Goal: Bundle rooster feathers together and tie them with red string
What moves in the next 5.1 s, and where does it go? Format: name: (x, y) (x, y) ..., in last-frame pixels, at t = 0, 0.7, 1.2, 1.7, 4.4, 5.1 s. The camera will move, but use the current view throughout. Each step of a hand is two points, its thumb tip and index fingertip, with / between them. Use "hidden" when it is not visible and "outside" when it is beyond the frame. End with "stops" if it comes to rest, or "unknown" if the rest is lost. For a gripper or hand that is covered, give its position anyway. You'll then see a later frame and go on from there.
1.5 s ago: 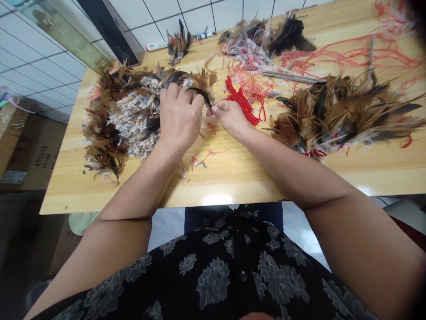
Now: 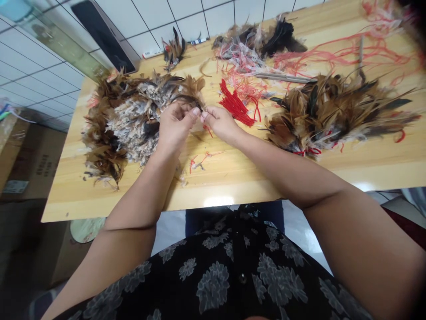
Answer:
small bundle of brown rooster feathers: (193, 96) (193, 96) (160, 134) (156, 119) (210, 83) (204, 73)
short piece of red string: hidden hidden hidden (221, 95) (195, 70) (203, 93)
left hand: (199, 106)/(185, 113) (202, 110)/(190, 118) (218, 107)/(205, 106) (218, 100)/(220, 98) (201, 74)/(190, 65) (211, 86)/(197, 90)
right hand: (195, 111)/(201, 122) (196, 110)/(201, 122) (180, 139)/(174, 144) (174, 126)/(171, 130) (216, 97)/(219, 105) (207, 91)/(212, 101)

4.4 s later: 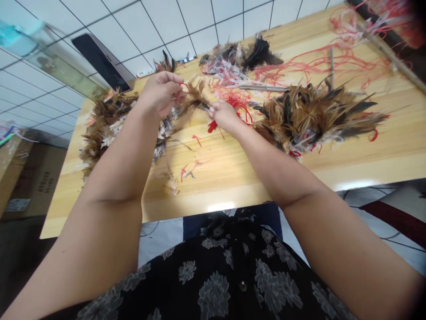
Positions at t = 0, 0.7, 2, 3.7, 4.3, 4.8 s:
small bundle of brown rooster feathers: (197, 96) (189, 89) (193, 141) (190, 101) (190, 105) (189, 104)
short piece of red string: (182, 86) (189, 107) (190, 125) (193, 119) (194, 125) (191, 124)
left hand: (187, 90)/(177, 82) (195, 100)/(184, 104) (186, 119)/(180, 121) unknown
right hand: (204, 108)/(208, 115) (194, 104)/(199, 113) (202, 133)/(199, 140) (190, 124)/(196, 122) (193, 135)/(195, 129) (192, 134)/(197, 127)

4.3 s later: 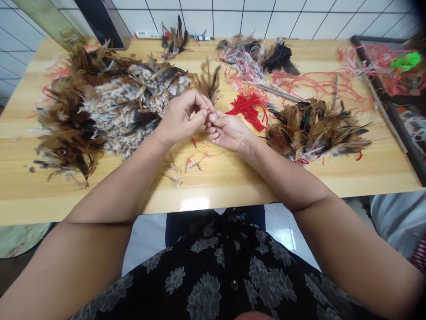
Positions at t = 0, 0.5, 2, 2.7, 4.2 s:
left hand: (211, 112)/(205, 115) (203, 103)/(209, 105) (209, 110)/(207, 107) (212, 117)/(211, 110) (211, 123)/(207, 108)
right hand: (204, 124)/(210, 118) (205, 123)/(213, 117) (202, 119)/(214, 115) (206, 120)/(210, 116) (201, 109)/(206, 110)

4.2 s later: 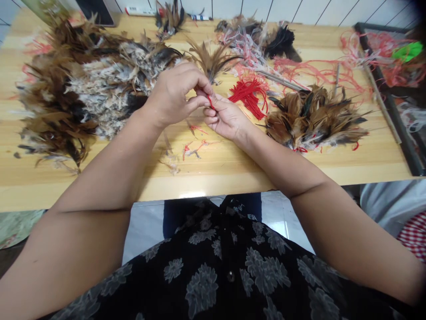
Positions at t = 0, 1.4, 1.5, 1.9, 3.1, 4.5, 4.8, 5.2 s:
small bundle of brown rooster feathers: (210, 66) (210, 67) (210, 67) (211, 67) (209, 82) (206, 104) (208, 101) (209, 91)
short piece of red string: (210, 100) (207, 88) (207, 89) (208, 89) (204, 93) stops
left hand: (211, 108)/(206, 93) (208, 99)/(203, 87) (208, 98)/(203, 88) (213, 94)/(205, 84) (211, 91)/(196, 88) (209, 97)/(200, 96) (207, 99)/(197, 95) (205, 99)/(195, 91)
right hand: (200, 94)/(206, 94) (206, 98)/(212, 97) (206, 98)/(212, 97) (205, 99)/(211, 99) (203, 99)/(207, 105) (210, 97)/(210, 102) (216, 100)/(215, 102) (210, 96)/(213, 100)

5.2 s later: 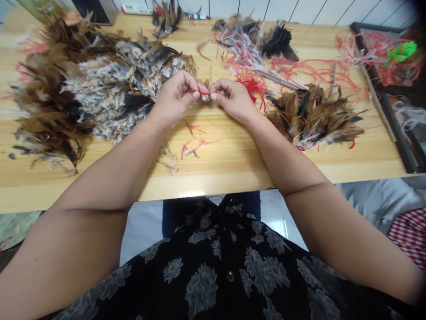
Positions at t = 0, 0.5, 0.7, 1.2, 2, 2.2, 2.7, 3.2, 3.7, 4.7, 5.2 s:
small bundle of brown rooster feathers: (207, 91) (209, 94) (207, 94) (209, 98) stops
short piece of red string: (204, 94) (203, 92) (204, 91) (202, 96) (206, 102) (205, 103) (210, 105) (209, 105) (210, 107) stops
left hand: (203, 98)/(193, 91) (205, 97)/(195, 90) (206, 89)/(193, 88) (206, 94)/(193, 92) (208, 100)/(199, 92) (207, 102)/(199, 94) (209, 108)/(206, 105) (207, 109)/(202, 98) (204, 108)/(203, 103) (200, 113)/(204, 117) (199, 110)/(205, 114)
right hand: (208, 96)/(211, 99) (212, 94)/(217, 104) (215, 93)/(215, 106) (218, 98)/(213, 104) (213, 106)/(209, 107) (213, 105)/(209, 106) (212, 101)/(210, 104) (215, 105)/(211, 107) (216, 105)/(211, 108) (215, 108)/(210, 111) (213, 114)/(208, 107)

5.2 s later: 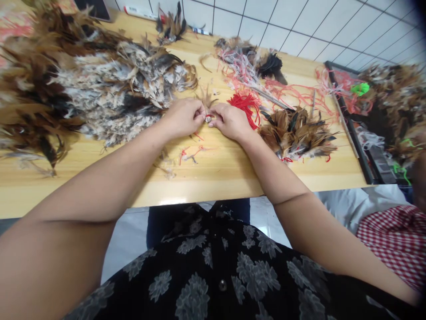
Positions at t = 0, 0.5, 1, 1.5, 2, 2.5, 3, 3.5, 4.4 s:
small bundle of brown rooster feathers: (208, 107) (209, 113) (208, 113) (210, 110) (209, 112) (208, 119) (210, 113) stops
left hand: (198, 117)/(203, 120) (199, 118)/(203, 123) (197, 119)/(203, 123) (211, 108)/(201, 112) (209, 118)/(203, 114) (203, 118)/(207, 117) (207, 120)/(207, 122) (209, 117)/(207, 116) (217, 115)/(208, 111)
right hand: (211, 121)/(206, 114) (214, 115)/(210, 119) (217, 114)/(209, 119) (214, 117)/(209, 116) (211, 116)/(206, 120) (211, 119)/(207, 120) (205, 116)/(205, 117) (198, 106)/(211, 111) (212, 119)/(208, 119)

